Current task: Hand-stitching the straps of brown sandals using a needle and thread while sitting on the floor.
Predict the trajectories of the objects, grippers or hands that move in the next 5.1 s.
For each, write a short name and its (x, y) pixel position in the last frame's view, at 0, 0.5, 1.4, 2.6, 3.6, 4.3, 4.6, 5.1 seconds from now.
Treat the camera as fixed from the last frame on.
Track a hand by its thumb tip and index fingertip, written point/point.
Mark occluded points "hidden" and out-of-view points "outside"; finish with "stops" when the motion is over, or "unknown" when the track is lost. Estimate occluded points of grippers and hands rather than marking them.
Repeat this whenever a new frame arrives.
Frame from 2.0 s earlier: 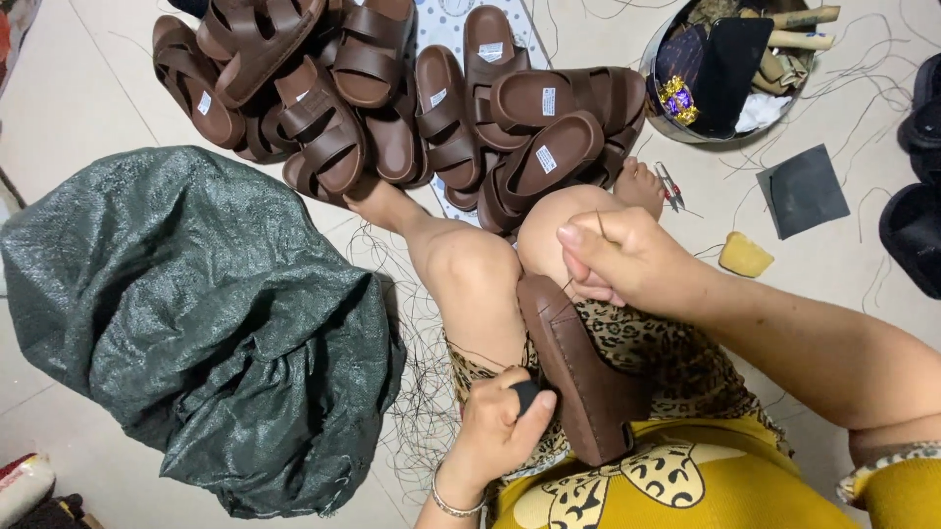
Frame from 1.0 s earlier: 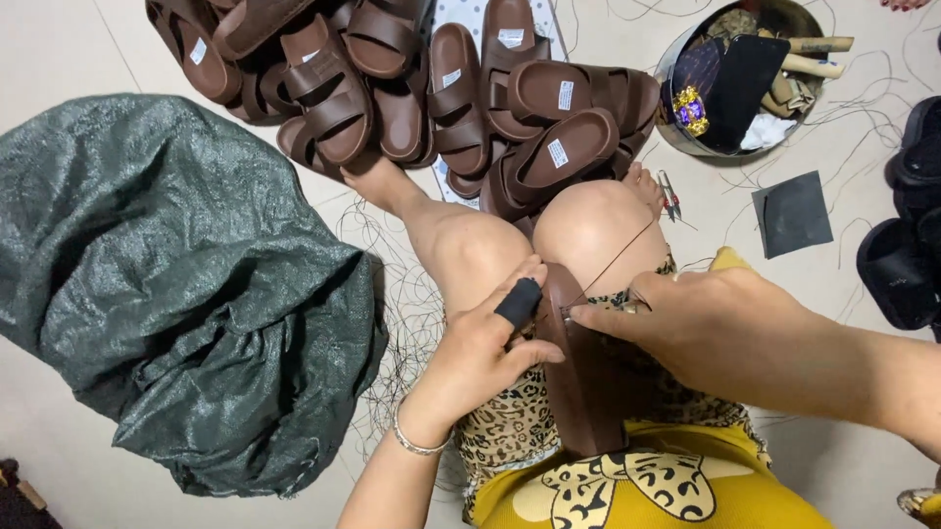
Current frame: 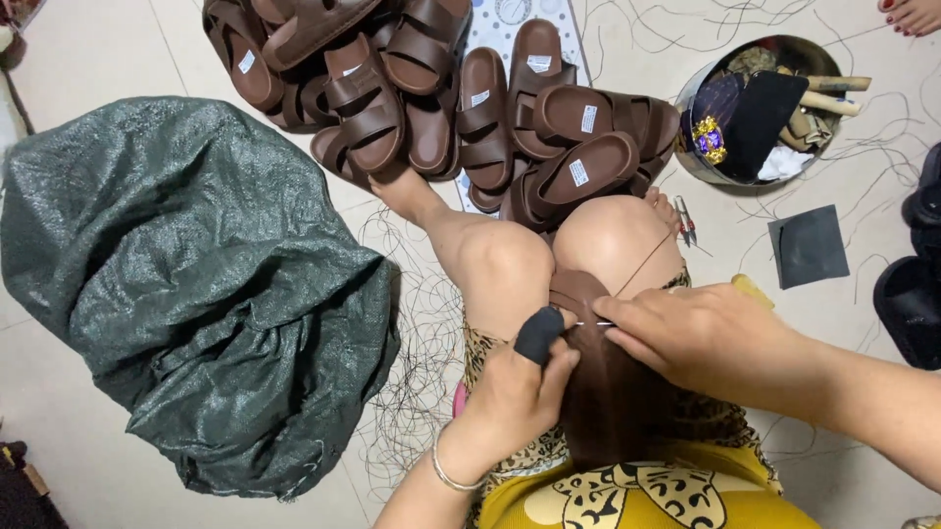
stitching awl with hooked needle: (603, 325) (636, 329) (715, 221) (647, 297) hidden hidden (710, 241) (695, 264)
red-handled thread snips: (685, 220) (685, 220) (685, 220) (685, 220) hidden (686, 208) (756, 234) (756, 234)
dark brown stitching thread: (625, 282) (611, 298) (603, 282) (610, 316) (561, 324) (589, 289) stops
left hand: (565, 350)/(565, 327) (491, 325)/(467, 284) (480, 333)/(488, 324) (550, 387)/(527, 411) (411, 364)/(416, 367) (446, 387)/(443, 376) (453, 384)/(450, 374) (460, 384)/(451, 372)
right hand: (621, 341)/(597, 305) (654, 360)/(665, 374) (710, 207)/(702, 214) (639, 267)/(658, 311) (686, 219)/(690, 203) (676, 226)/(693, 217) (712, 232)/(705, 218) (690, 271)/(703, 260)

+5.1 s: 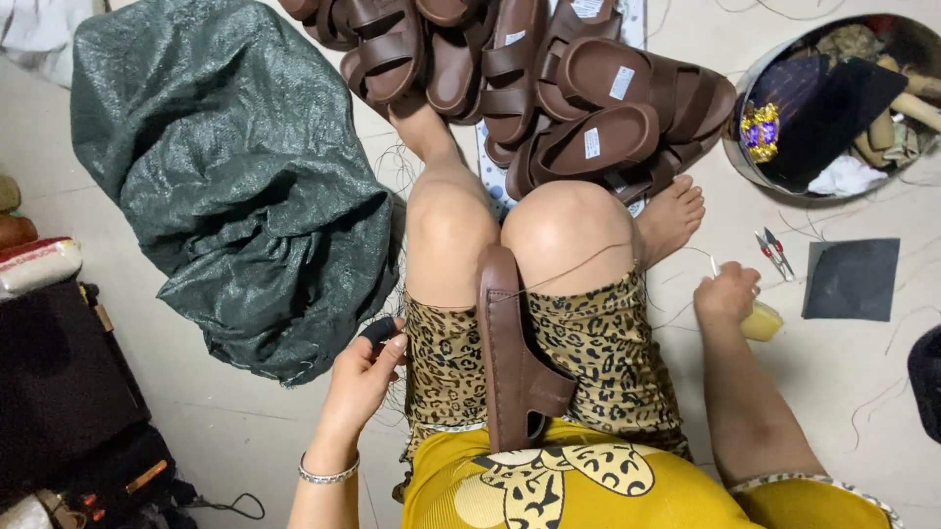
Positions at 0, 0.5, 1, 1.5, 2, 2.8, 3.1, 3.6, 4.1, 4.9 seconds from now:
brown sandal: (515, 356) (515, 356) (515, 356) (515, 356) (498, 404) (523, 365) (515, 373) (504, 388) (487, 403) (468, 334)
stitching awl with hooked needle: (716, 273) (708, 288) (696, 310) (675, 351) (546, 339) (588, 309) (585, 305) (499, 331) (629, 311) (743, 293)
red-handled thread snips: (775, 254) (776, 253) (768, 265) (642, 372) (456, 369) (502, 312) (502, 303) (445, 333) (672, 217) (739, 279)
dark brown stitching thread: (547, 281) (524, 283) (541, 285) (553, 316) (502, 322) (455, 263) (450, 267) (439, 261) hidden hidden
left hand: (402, 338)/(404, 324) (403, 338)/(397, 354) (407, 332)/(403, 313) (503, 297)/(501, 298) (450, 307)/(452, 309) (481, 322)/(460, 336) (483, 317)/(454, 349) (459, 297)/(461, 319) (425, 287)/(429, 296) (465, 424)/(430, 414)
right hand: (708, 279)/(728, 271) (754, 268)/(764, 265) (749, 277)/(747, 269) (642, 345)/(630, 296) (506, 323)/(516, 298) (549, 287)/(552, 264) (543, 285)/(545, 260) (496, 321)/(504, 301) (676, 217)/(682, 206) (752, 271)/(755, 271)

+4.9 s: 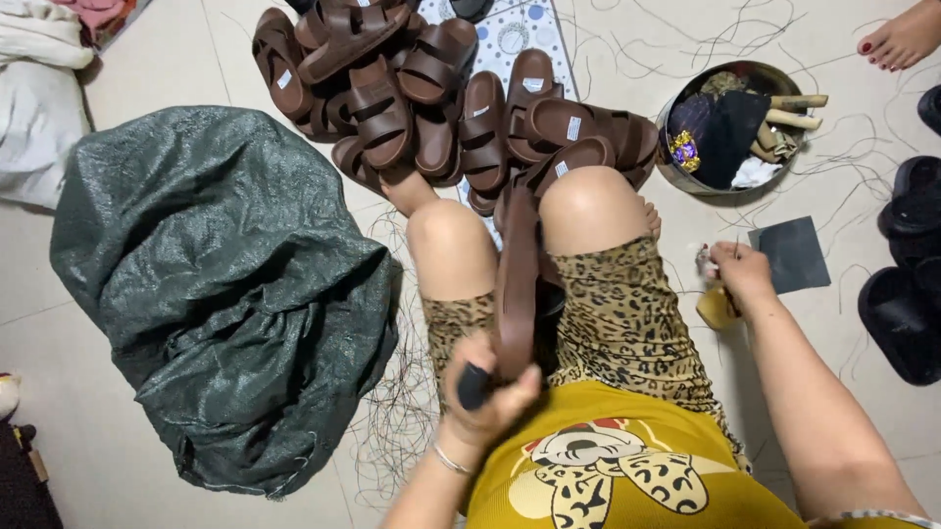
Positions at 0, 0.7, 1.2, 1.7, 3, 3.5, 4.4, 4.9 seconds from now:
brown sandal: (519, 287) (522, 269) (535, 263) (541, 258) (526, 260) (547, 259) stops
stitching awl with hooked needle: (712, 270) (580, 317) (608, 345) (622, 343) (578, 336) (579, 342) (650, 352) (807, 370)
red-handled thread snips: (706, 257) (674, 253) stops
dark brown stitching thread: hidden (528, 316) (538, 304) (550, 305) (489, 355) (559, 344) (382, 358) (677, 325)
left hand: (532, 369)/(497, 372) (557, 390)/(504, 306) (558, 384)/(522, 293) (574, 376)/(532, 295) (423, 413)/(430, 395) (553, 363)/(551, 361) (327, 360)/(316, 341) (310, 359)/(305, 346)
right hand: (713, 249)/(715, 251) (556, 326)/(554, 268) (620, 369)/(579, 345) (647, 381)/(591, 345) (603, 283)/(588, 283) (595, 350)/(583, 331) (625, 361)/(617, 370) (786, 341)/(776, 336)

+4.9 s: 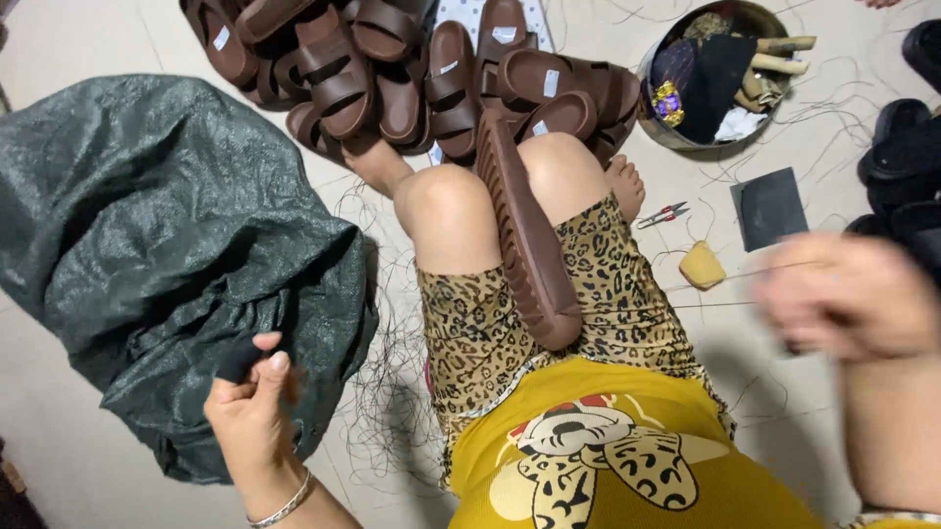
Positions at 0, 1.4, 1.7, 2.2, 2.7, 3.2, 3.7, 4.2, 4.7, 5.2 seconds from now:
stitching awl with hooked needle: (801, 323) (619, 307) (576, 303) (575, 303) (615, 297) (613, 304) (587, 305) (559, 305) (623, 295) (658, 318)
dark brown stitching thread: (676, 288) hidden hidden (525, 310) (518, 309) hidden hidden hidden (585, 306) (589, 315)
left hand: (281, 351)/(275, 337) (575, 344)/(515, 255) (570, 338)/(512, 245) (516, 330)/(521, 312) (507, 313)/(492, 277) (548, 336)/(528, 304) (544, 331)/(529, 300) (543, 324)/(538, 298) (589, 369)/(518, 260) (583, 341)/(521, 257)
right hand: (781, 295)/(770, 291) (665, 335)/(593, 303) (581, 309)/(568, 300) (580, 313)/(562, 285) (648, 314)/(607, 289) (644, 333)/(578, 303) (568, 310)/(560, 301) (576, 314)/(554, 296) (622, 302)/(620, 323) (620, 339)/(622, 356)

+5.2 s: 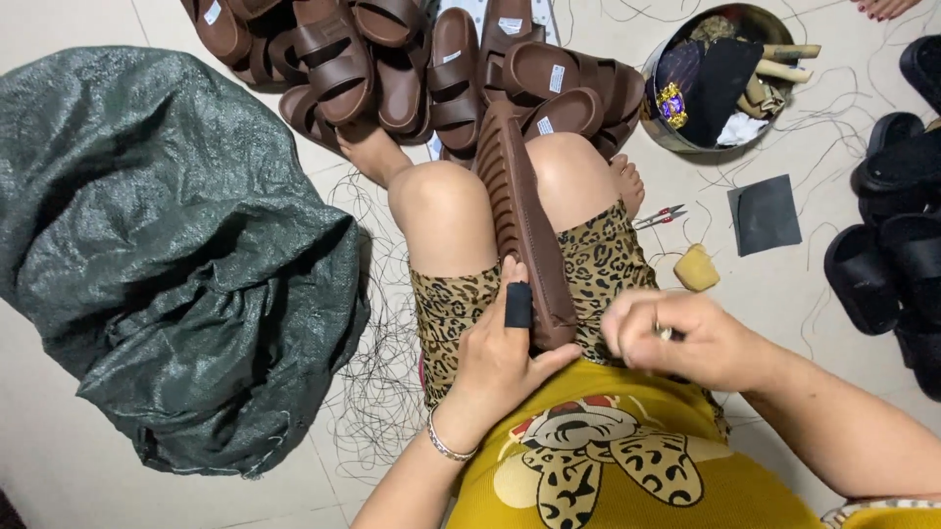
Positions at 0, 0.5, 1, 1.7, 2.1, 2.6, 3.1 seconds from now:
stitching awl with hooked needle: (662, 331) (637, 373) hidden hidden (604, 292) (602, 308) (605, 317)
dark brown stitching thread: (591, 325) (579, 338) (633, 305) (569, 334) (583, 315) hidden hidden
left hand: (582, 349)/(522, 263) (585, 352)/(525, 273) (483, 340)/(467, 322) (535, 351)/(516, 327) (527, 408)/(500, 437) (502, 329)/(473, 272) (556, 350)/(509, 262)
right hand: (622, 351)/(624, 367) (594, 393)/(595, 398) (820, 167)/(838, 146) (606, 385)/(589, 383) (607, 259)/(618, 302) (619, 337)/(571, 301) (620, 346)/(568, 311)

